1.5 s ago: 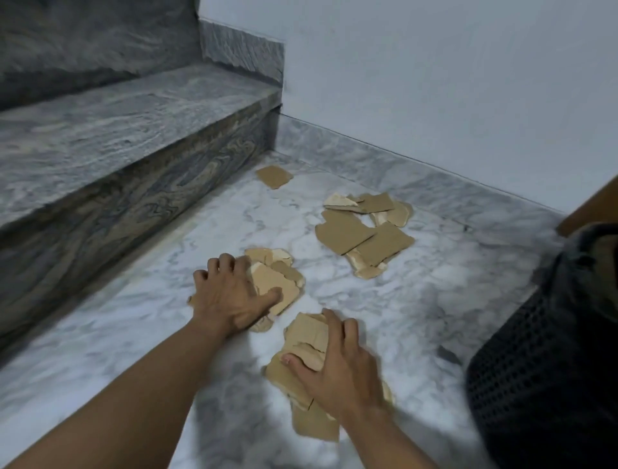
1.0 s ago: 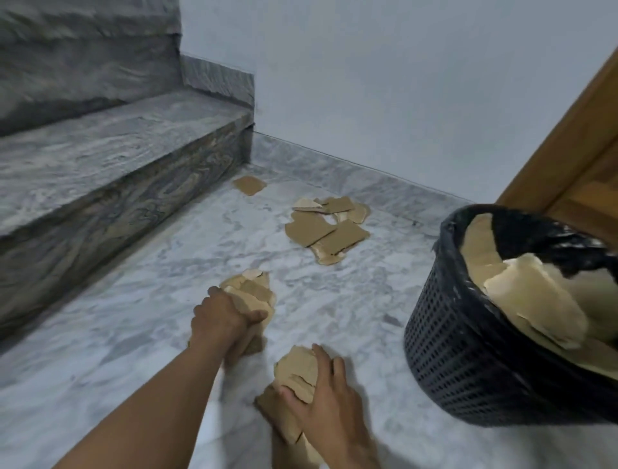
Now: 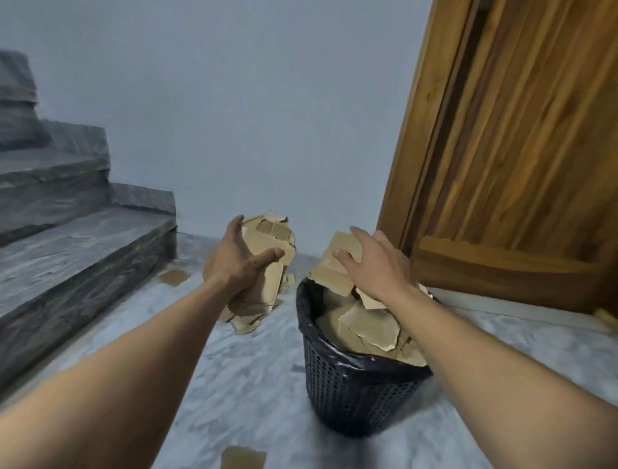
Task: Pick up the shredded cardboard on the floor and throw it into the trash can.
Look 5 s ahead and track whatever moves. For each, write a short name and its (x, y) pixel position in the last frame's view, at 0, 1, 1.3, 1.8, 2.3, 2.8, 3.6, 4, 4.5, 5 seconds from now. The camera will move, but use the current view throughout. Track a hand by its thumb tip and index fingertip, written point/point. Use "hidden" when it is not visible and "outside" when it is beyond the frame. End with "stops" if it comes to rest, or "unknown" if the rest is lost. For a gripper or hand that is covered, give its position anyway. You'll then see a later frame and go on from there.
bunch of tan cardboard scraps: (259, 271) (337, 306) (337, 306) hidden hidden hidden hidden hidden hidden hidden
bunch of tan cardboard scraps: (348, 271) (382, 325) (382, 325) hidden hidden hidden hidden hidden hidden hidden
pile of brown cardboard scraps: (250, 303) (250, 303) (250, 303) (250, 303) (232, 303) (231, 304) (234, 306) (229, 322) (228, 349) (220, 376)
square brown cardboard piece: (243, 458) (243, 458) (243, 458) (241, 373) (240, 327) (238, 311) (235, 310) (235, 327) (233, 352) (225, 377)
small brown cardboard piece: (174, 278) (174, 278) (174, 278) (174, 278) (174, 278) (174, 278) (192, 275) (183, 293) (173, 317) hidden
pale triangular cardboard scrap: (229, 283) (229, 283) (229, 283) (229, 283) (229, 283) (229, 283) (229, 283) (210, 289) (203, 309) (204, 308)
flat brown cardboard piece: (226, 306) (226, 306) (226, 306) (227, 298) (190, 296) (155, 294) (160, 291) (147, 316) (131, 344) (109, 371)
curled torn cardboard piece: (271, 285) (271, 285) (271, 285) (271, 285) (271, 285) (275, 294) (274, 300) (271, 312) (275, 336) (271, 359)
left hand: (284, 248)/(242, 216) (240, 276)/(232, 280) (211, 327)/(202, 323) (233, 310)/(233, 292) (205, 304)/(195, 288) (208, 287)/(203, 275) (212, 287)/(214, 275) (208, 302)/(204, 294) (205, 331)/(192, 318) (192, 351)/(178, 333)
right hand: (337, 247)/(353, 224) (271, 309)/(272, 285) (240, 413)/(245, 376) (240, 333)/(257, 314) (220, 308)/(237, 289) (223, 289)/(239, 278) (219, 291)/(234, 280) (212, 306)/(232, 294) (207, 334)/(236, 312) (194, 354)/(231, 333)

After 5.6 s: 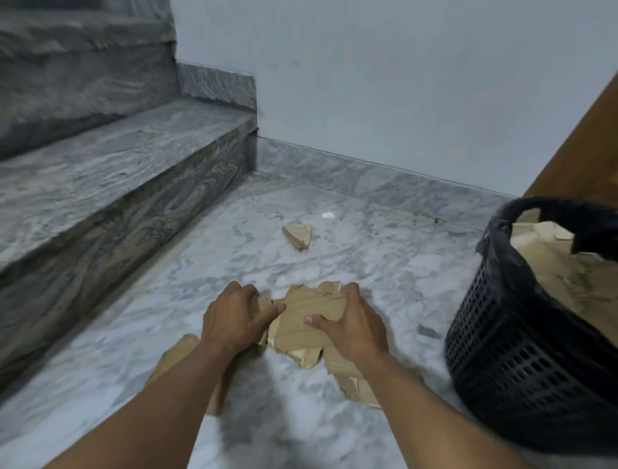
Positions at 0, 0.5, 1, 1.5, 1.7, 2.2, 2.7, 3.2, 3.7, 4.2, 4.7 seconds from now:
pile of brown cardboard scraps: (304, 321) (359, 207) (525, 225) (580, 274) (580, 274) (580, 274) (580, 274) (580, 274) (580, 274) (580, 274) hidden
square brown cardboard piece: (351, 377) (480, 261) outside hidden hidden hidden hidden hidden hidden hidden hidden
flat brown cardboard piece: (176, 360) (176, 360) (176, 360) (176, 360) (176, 360) (204, 325) (259, 260) (231, 316) (219, 420) (416, 257) (589, 315)
curled torn cardboard piece: (391, 352) (388, 392) (388, 392) (388, 392) (388, 392) (359, 354) (359, 334) (357, 340) (385, 403) outside outside
left hand: (284, 302)/(258, 303) (370, 172)/(330, 158) outside (480, 202)/(444, 193) (299, 286)/(276, 260) (254, 316)/(239, 282) (305, 255)/(307, 230) (304, 307)/(284, 288) (300, 375)/(269, 366) (511, 168)/(445, 128) outside/(575, 213)
right hand: (306, 314)/(340, 294) (421, 175)/(465, 131) outside (588, 217)/(577, 179) (405, 295)/(403, 251) (323, 357)/(330, 321) (333, 332)/(349, 313) (333, 342)/(353, 327) (376, 375)/(365, 330) outside/(605, 90) outside

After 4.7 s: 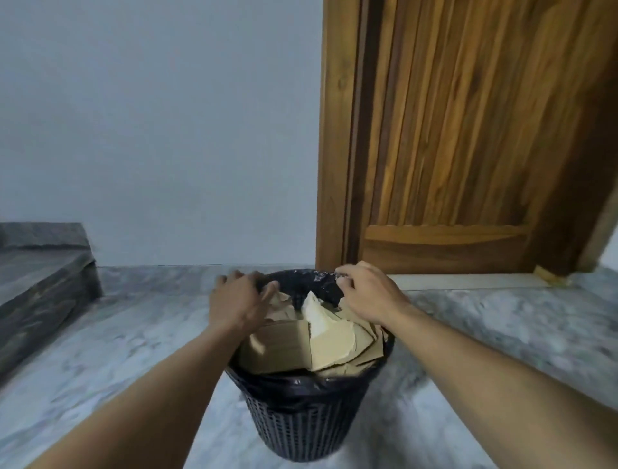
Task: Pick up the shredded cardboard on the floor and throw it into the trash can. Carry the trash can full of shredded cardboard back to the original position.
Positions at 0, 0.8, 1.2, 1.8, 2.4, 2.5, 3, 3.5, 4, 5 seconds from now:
flat brown cardboard piece: (277, 346) (279, 260) outside outside hidden hidden hidden hidden hidden hidden
curled torn cardboard piece: (330, 336) (340, 245) outside hidden hidden hidden hidden hidden hidden hidden
left hand: (278, 279)/(265, 285) (234, 238)/(247, 211) outside outside unknown
right hand: (341, 275)/(337, 266) (392, 234)/(397, 215) outside unknown

